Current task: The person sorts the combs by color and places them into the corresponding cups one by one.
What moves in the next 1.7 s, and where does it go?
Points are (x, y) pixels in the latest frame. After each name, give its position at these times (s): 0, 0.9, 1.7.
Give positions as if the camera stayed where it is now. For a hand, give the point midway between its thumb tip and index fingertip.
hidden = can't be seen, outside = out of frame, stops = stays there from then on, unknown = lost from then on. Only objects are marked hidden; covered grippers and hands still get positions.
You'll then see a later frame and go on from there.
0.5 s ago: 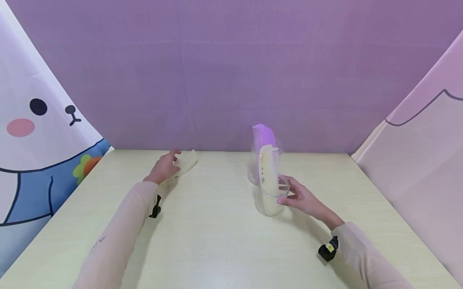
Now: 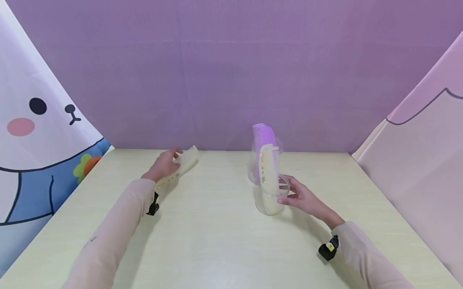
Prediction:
cream comb: (179, 167) (197, 152) (223, 148)
left hand: (179, 158) (194, 146) (217, 143)

